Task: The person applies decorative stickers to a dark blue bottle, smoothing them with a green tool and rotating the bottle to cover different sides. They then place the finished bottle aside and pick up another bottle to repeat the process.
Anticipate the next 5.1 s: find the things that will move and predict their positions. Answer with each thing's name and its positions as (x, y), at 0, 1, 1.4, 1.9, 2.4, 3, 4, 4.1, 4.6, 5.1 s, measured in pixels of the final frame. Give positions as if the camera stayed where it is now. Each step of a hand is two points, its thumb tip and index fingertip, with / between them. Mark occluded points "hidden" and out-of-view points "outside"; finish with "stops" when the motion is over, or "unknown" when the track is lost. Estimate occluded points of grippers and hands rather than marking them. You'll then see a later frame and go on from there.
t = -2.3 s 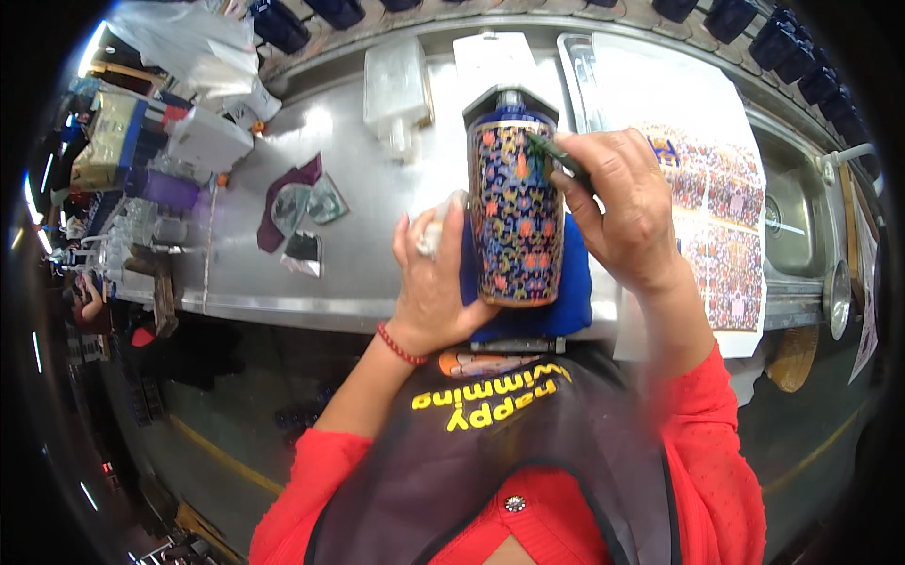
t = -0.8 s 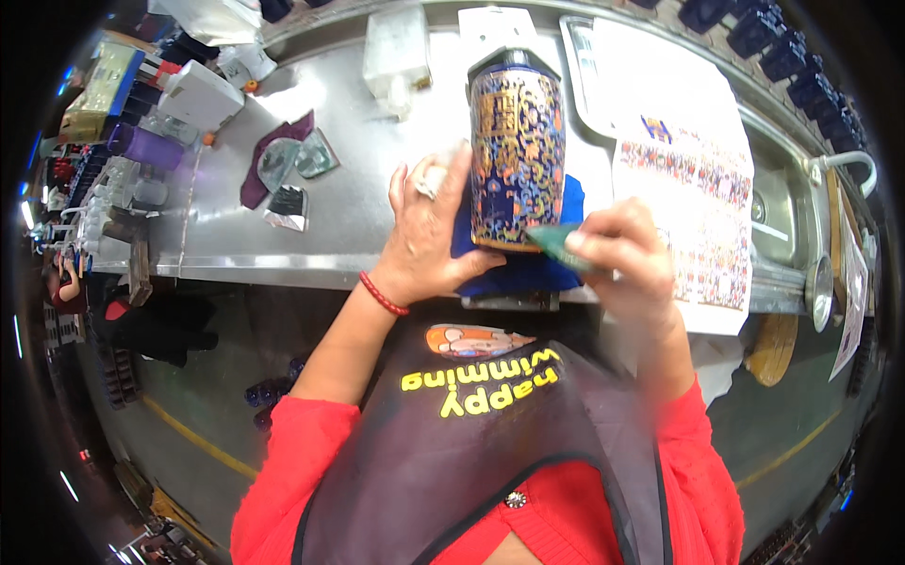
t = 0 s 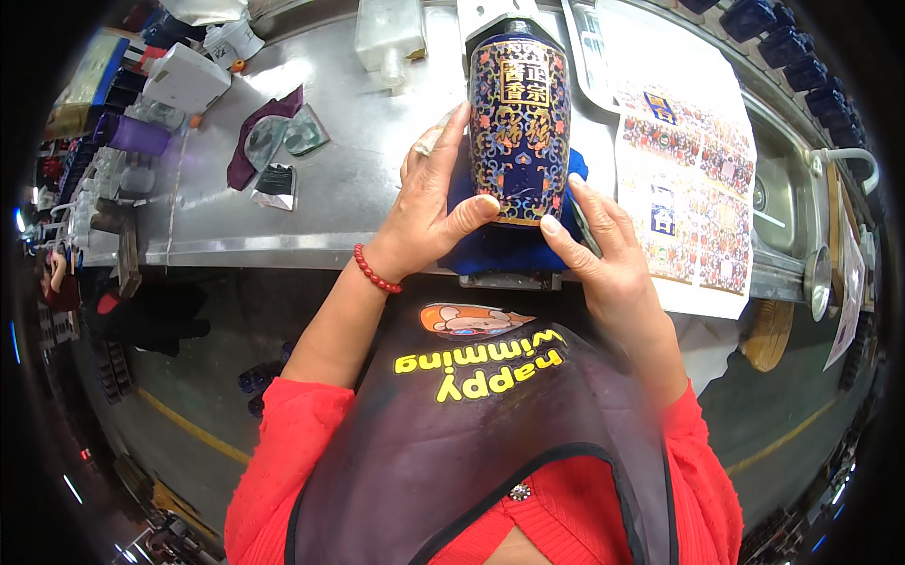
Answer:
left hand: (502, 212)/(461, 109) (505, 231)/(462, 119) (489, 216)/(469, 120) (490, 197)/(462, 111) (489, 177)/(468, 102) (496, 243)/(479, 158) (492, 231)/(509, 190) (493, 229)/(509, 190) (493, 229)/(512, 190) (509, 224)/(497, 153)
right hand: (582, 252)/(542, 222) (566, 244)/(548, 206) (569, 238)/(551, 207) (566, 241)/(547, 207) (565, 242)/(533, 211) (575, 242)/(549, 216) (565, 248)/(542, 220) (565, 249)/(543, 221) (556, 254)/(537, 227) (564, 247)/(557, 214)

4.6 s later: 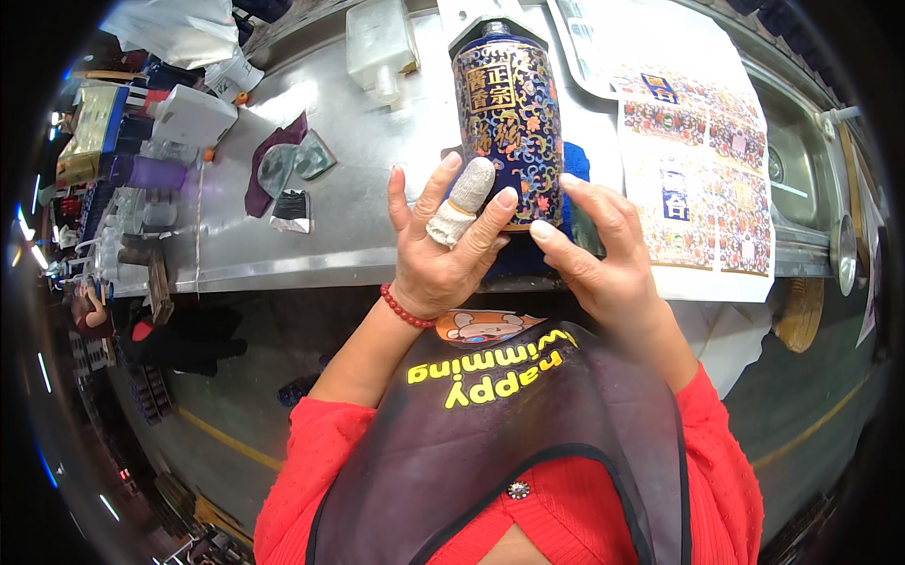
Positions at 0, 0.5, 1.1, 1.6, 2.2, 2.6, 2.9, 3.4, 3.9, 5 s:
green scraper tool: (587, 230) (603, 223) (587, 230) (588, 229) (606, 214) (591, 223) (590, 222) (589, 223) (605, 226) (595, 199)
left hand: (500, 234)/(512, 194) (515, 227)/(490, 160) (492, 222)/(517, 205) (491, 223)/(519, 206) (521, 222)/(534, 184) (502, 230)/(528, 214) (509, 237)/(540, 226) (495, 239)/(528, 226) (494, 245)/(517, 227) (488, 246)/(491, 205)
right hand: (566, 253)/(540, 228) (574, 245)/(559, 213) (568, 250)/(544, 226) (567, 250)/(540, 225) (569, 241)/(568, 206) (563, 245)/(554, 209) (563, 240)/(554, 208) (564, 243)/(555, 209) (585, 223)/(600, 199) (584, 187)/(591, 174)

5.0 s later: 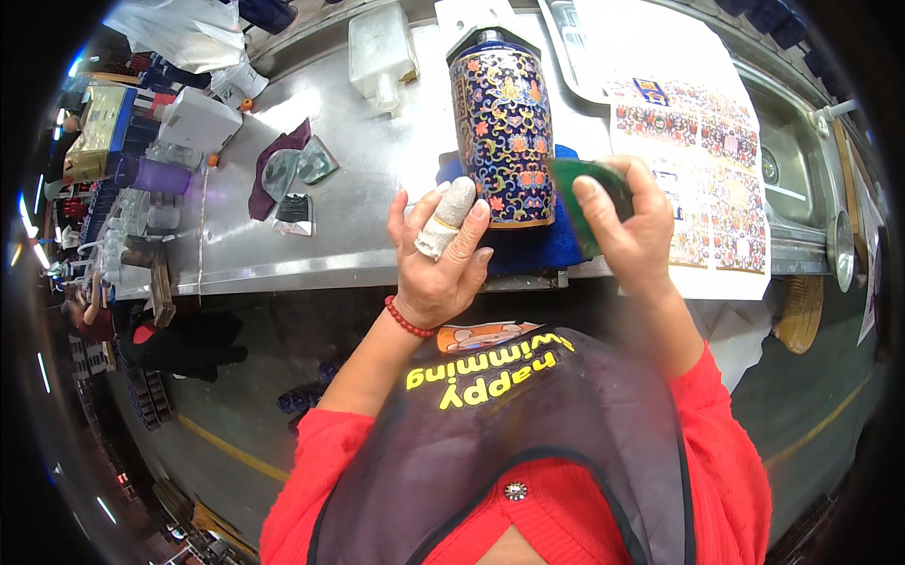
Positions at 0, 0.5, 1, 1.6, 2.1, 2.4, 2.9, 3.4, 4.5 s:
green scraper tool: (587, 198) (558, 224) (551, 219) (523, 284) (589, 215) (531, 269) (588, 215) (588, 213) hidden
left hand: (484, 247)/(486, 206) (482, 246)/(480, 204) (495, 229)/(468, 162) (520, 230)/(486, 138) (496, 227)/(470, 132) (514, 237)/(466, 133) (512, 224)/(466, 129) (513, 241)/(468, 138) (500, 260)/(501, 219)
right hand: (576, 185)/(582, 174) (556, 210)/(567, 198) (566, 233)/(557, 207) (549, 286)/(527, 273) (583, 201)/(591, 193) (547, 269)/(532, 254) (583, 210)/(590, 193) (583, 208)/(590, 191) (585, 219)/(544, 183)

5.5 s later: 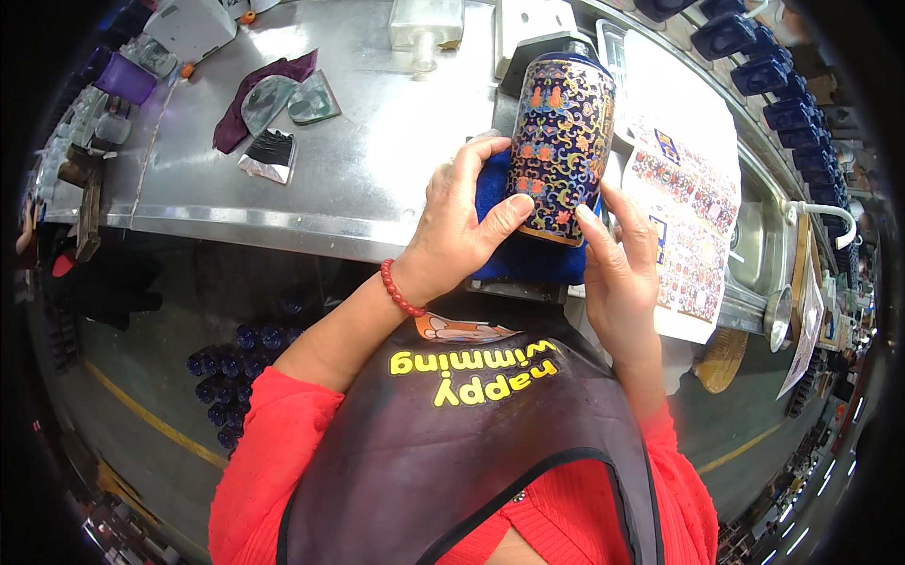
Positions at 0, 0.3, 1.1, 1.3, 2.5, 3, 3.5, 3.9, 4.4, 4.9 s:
green scraper tool: hidden hidden hidden hidden (549, 288) (579, 244) (586, 170) (607, 133) (615, 124) (622, 116)
left hand: (530, 206)/(500, 142) (531, 211)/(495, 138) (527, 223)/(494, 138) (548, 297)/(544, 206) (519, 240)/(515, 153) (526, 226)/(504, 142) (530, 246)/(503, 144) (538, 252)/(518, 138) (569, 248)/(529, 102) unknown
right hand: (599, 256)/(576, 210) (595, 257)/(569, 214) (590, 266)/(562, 234) (591, 266)/(563, 231) (575, 296)/(561, 282) (593, 265)/(586, 242) (561, 176)/(557, 137) (606, 141)/(600, 110) (613, 167)/(601, 110) (583, 155)/(586, 92)

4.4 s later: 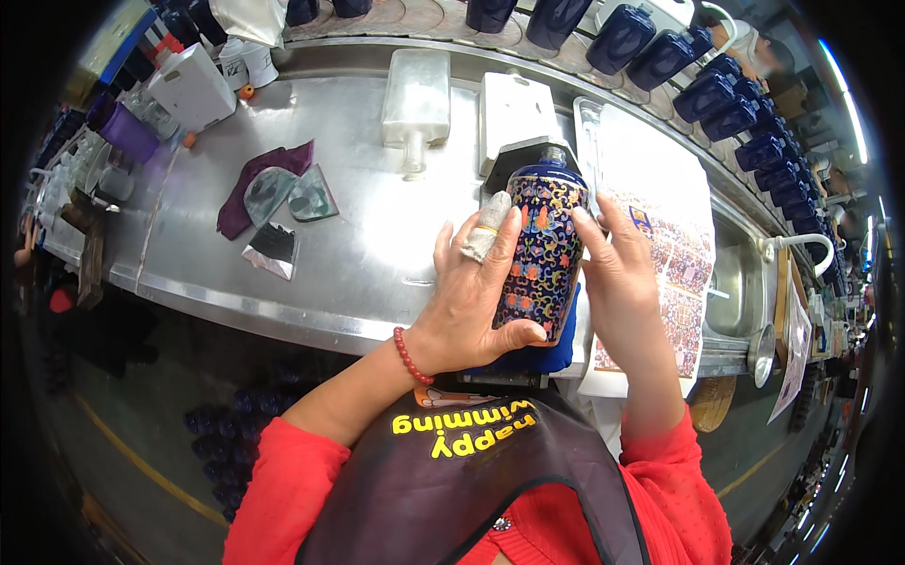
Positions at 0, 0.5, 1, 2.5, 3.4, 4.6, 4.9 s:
green scraper tool: (588, 232) (595, 219) (595, 208) (593, 201) (594, 201) (600, 220) (598, 229)
right hand: (588, 262)/(576, 215) (560, 257)/(563, 200) (558, 236)/(558, 181) (560, 230)/(555, 180) (566, 231)/(556, 184) (564, 254)/(558, 202) (561, 267)/(553, 214)

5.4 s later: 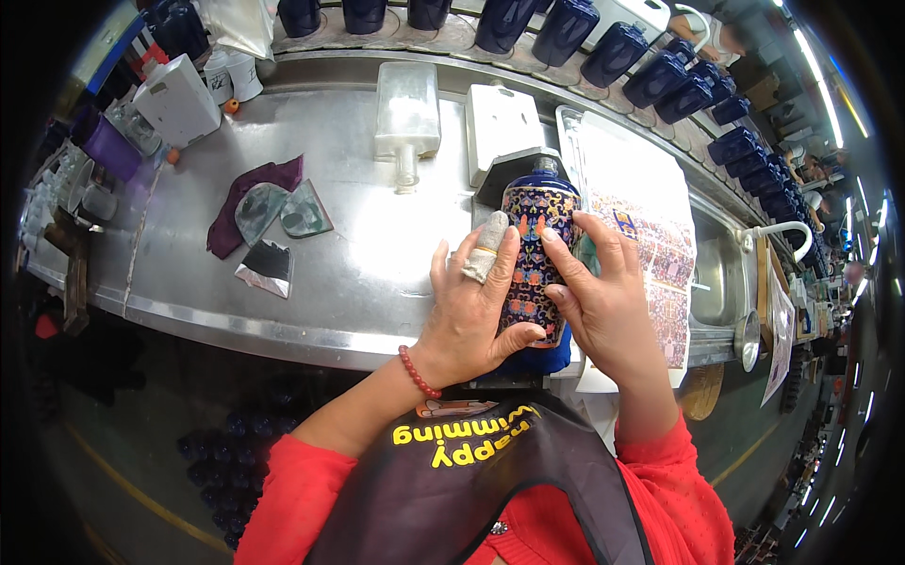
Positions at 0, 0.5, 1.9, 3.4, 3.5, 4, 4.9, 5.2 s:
green scraper tool: (587, 251) (594, 264) hidden (602, 244) (592, 216) (505, 189) (583, 321) (582, 335)
left hand: (546, 342)/(508, 229) (534, 359)/(502, 250) (527, 351)/(496, 250) (542, 351)/(525, 255) (541, 360)/(537, 267) (518, 344)/(483, 260) (526, 339)/(490, 251) (514, 346)/(486, 254)
right hand: (554, 288)/(549, 236) (558, 294)/(559, 243) (549, 308)/(565, 248) (587, 247)/(597, 222) (589, 209)/(596, 195) (524, 182)/(527, 166) (564, 349)/(564, 325) (575, 344)/(575, 324)

